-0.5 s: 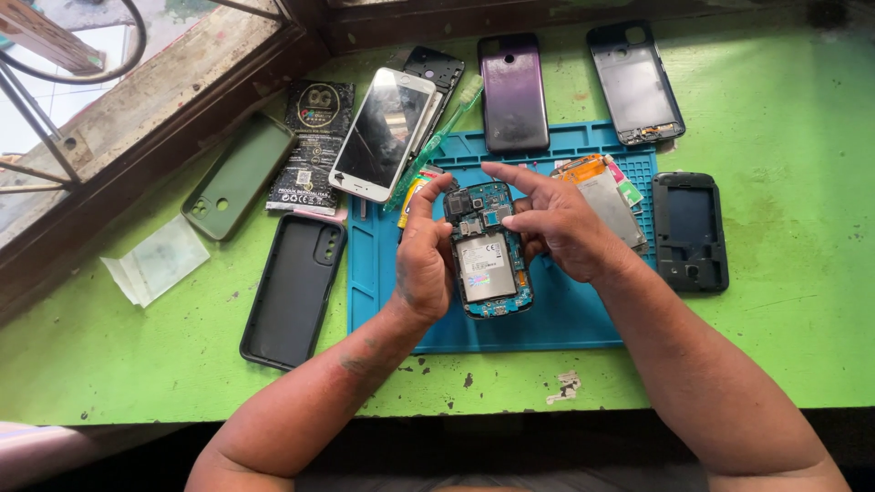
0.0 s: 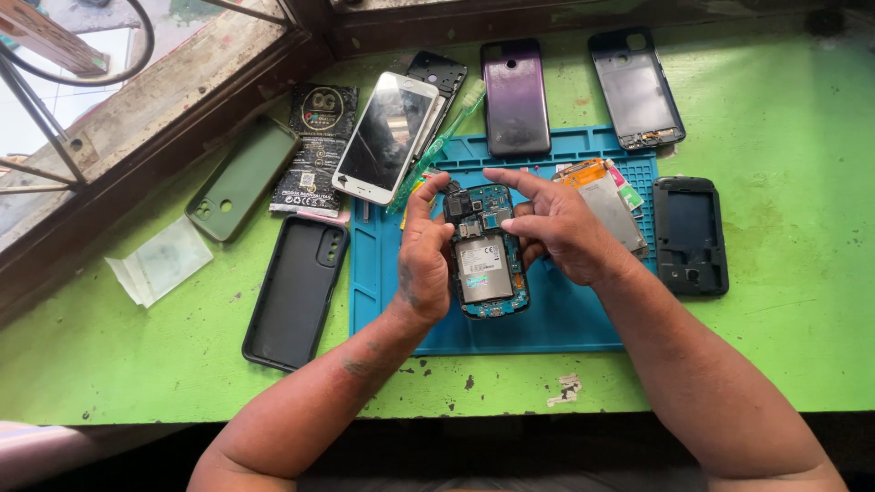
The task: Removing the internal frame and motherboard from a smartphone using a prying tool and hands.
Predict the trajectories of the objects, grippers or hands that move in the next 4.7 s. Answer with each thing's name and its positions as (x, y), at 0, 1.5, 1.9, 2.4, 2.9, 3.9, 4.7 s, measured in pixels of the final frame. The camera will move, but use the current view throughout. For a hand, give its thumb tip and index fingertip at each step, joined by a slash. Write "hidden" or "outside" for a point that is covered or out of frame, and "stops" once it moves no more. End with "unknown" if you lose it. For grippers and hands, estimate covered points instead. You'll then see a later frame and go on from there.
partly disassembled smartphone with blue motherboard: (485, 251) (489, 239) (490, 238) (495, 238) (499, 236) (493, 226) (492, 214)
left hand: (447, 233)/(445, 178) (448, 221)/(443, 175) (445, 223)/(446, 177) (449, 222)/(452, 176) (451, 221)/(453, 178) (476, 228)/(481, 236) (474, 241)/(487, 240)
right hand: (510, 227)/(490, 173) (508, 219)/(497, 203) (508, 217)/(495, 200) (512, 212)/(495, 176) (514, 212)/(497, 169) (519, 220)/(516, 229) (514, 232)/(516, 245)

